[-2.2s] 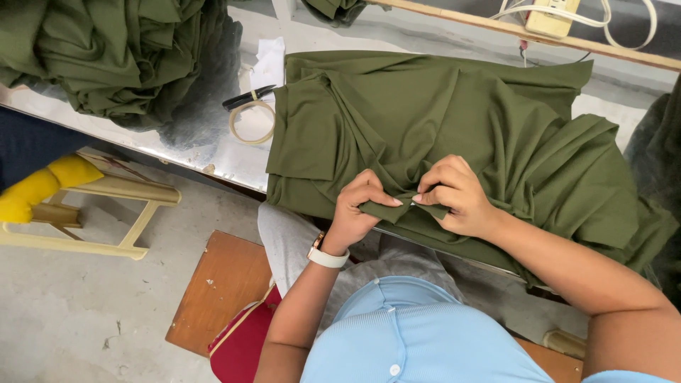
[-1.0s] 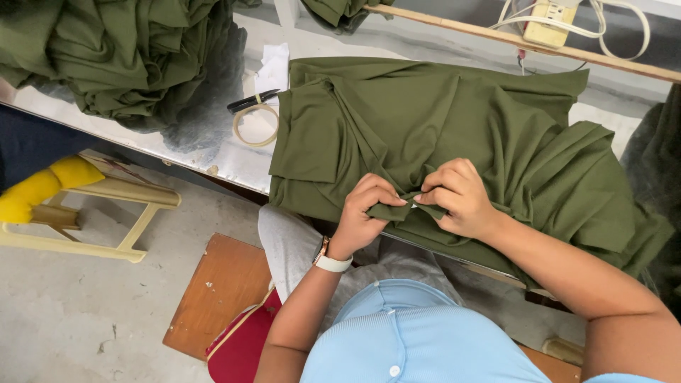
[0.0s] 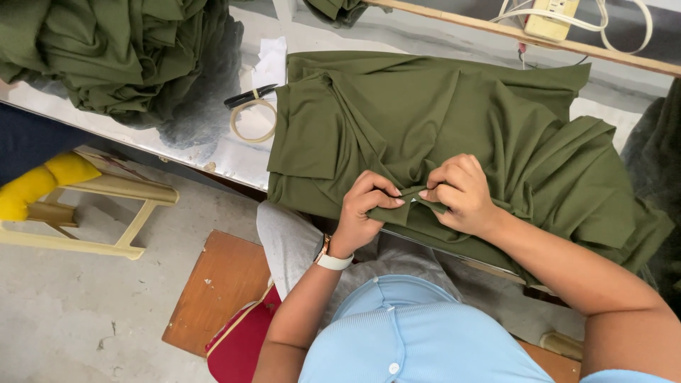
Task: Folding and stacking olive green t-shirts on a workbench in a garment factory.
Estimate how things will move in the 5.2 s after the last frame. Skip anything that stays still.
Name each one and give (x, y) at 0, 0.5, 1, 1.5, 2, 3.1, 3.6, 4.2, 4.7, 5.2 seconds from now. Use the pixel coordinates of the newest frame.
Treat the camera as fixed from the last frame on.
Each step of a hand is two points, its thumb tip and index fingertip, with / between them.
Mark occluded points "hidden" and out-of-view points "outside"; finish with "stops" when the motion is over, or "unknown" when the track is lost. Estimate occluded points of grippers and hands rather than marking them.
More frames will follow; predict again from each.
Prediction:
right hand: (418, 188)/(432, 196) (428, 191)/(421, 197) (421, 194)/(423, 203) (429, 192)/(420, 202) (434, 190)/(420, 201) (425, 193)/(424, 204) (433, 196)/(423, 205) (439, 192)/(413, 195) (416, 193)/(418, 200) (421, 196)/(424, 207)

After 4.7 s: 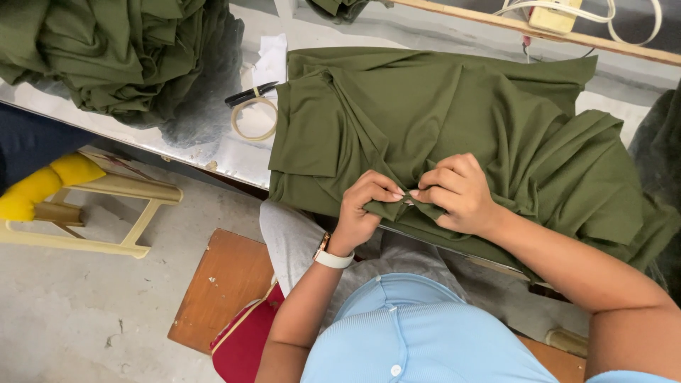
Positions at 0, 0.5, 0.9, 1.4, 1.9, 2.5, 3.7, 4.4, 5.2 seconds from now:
olive green t-shirt: (454, 143) (454, 142) (454, 140) (453, 140) (453, 141) (451, 140) (469, 120) (451, 154) (432, 186)
left hand: (397, 196)/(401, 200) (398, 196)/(396, 199) (402, 198)/(403, 200) (397, 194)/(401, 198) (402, 199)/(401, 199) (401, 199)/(401, 202) (389, 176)/(382, 180) (378, 195)/(387, 190) (378, 239)/(389, 248)
right hand: (419, 190)/(420, 197) (423, 194)/(426, 204) (433, 197)/(423, 205) (437, 200)/(418, 205) (439, 184)/(417, 197) (438, 222)/(417, 196) (425, 163)/(404, 168) (412, 200)/(408, 187) (417, 246)/(408, 252)

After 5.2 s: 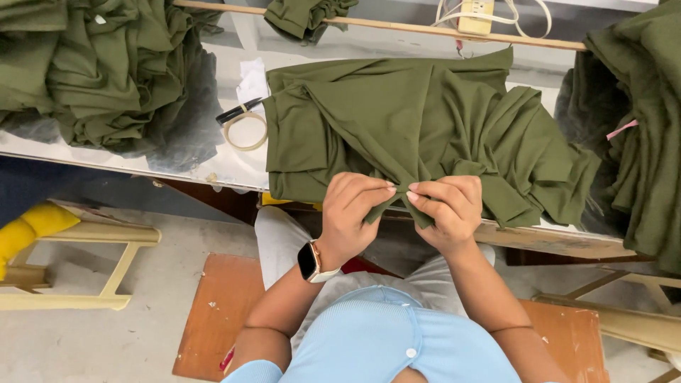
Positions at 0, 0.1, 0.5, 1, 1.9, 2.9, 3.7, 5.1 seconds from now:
olive green t-shirt: (420, 138) (419, 139) (416, 136) (412, 137) (404, 135) (403, 136) (403, 136) hidden
left hand: (386, 190)/(396, 193) (384, 190)/(394, 193) (384, 194)/(390, 195) (364, 200)/(377, 208) (376, 203)/(376, 215) (372, 203)/(379, 211) (370, 200)/(375, 203) unknown
right hand: (417, 189)/(410, 199) (417, 189)/(409, 197) (414, 187)/(405, 191) (413, 195)/(416, 201) (390, 220)/(395, 182) (391, 193)/(388, 197) (383, 195)/(379, 200) unknown

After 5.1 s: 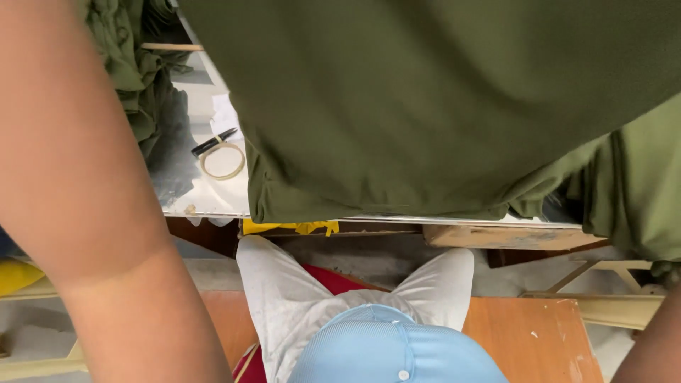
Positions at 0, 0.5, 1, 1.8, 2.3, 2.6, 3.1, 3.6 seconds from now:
olive green t-shirt: hidden hidden (397, 216) (387, 172) (383, 164) (385, 162) (383, 159) (396, 162)

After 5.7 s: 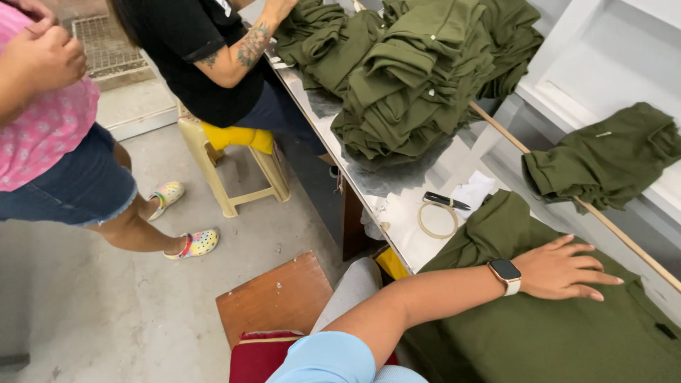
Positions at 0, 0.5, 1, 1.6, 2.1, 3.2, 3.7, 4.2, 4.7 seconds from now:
olive green t-shirt: (553, 324) (542, 318) (525, 286) (539, 282) (543, 312) (537, 315) (552, 354) (564, 372) (569, 375)
left hand: (595, 298)/(623, 278) (588, 305)/(615, 280) (584, 301)/(610, 272) (574, 301)/(602, 271) (586, 286)/(600, 260) (548, 244)/(552, 251) (543, 244)/(559, 243) (551, 237)/(554, 234) (561, 235)/(555, 234)

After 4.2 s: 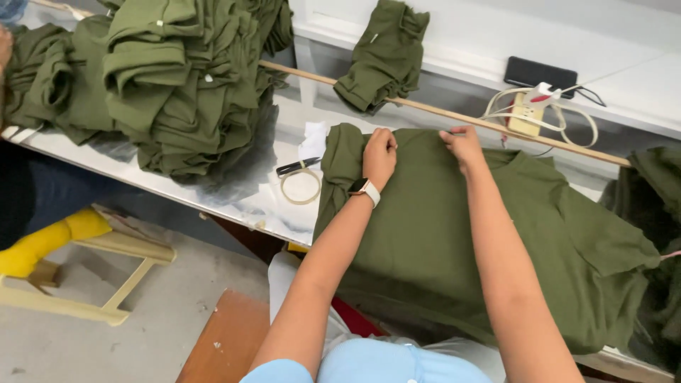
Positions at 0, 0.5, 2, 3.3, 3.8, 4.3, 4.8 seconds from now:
olive green t-shirt: (458, 236) (460, 238) (402, 211) (457, 232) (451, 236) (448, 239) (457, 237)
left hand: (391, 148)/(392, 145) (396, 143)/(391, 146) (397, 147)/(396, 152) (347, 114)/(336, 106) (455, 151)/(445, 145) (448, 152)/(442, 147) (483, 146)/(487, 133)
right hand: (440, 131)/(453, 129) (440, 165)/(465, 134) unknown

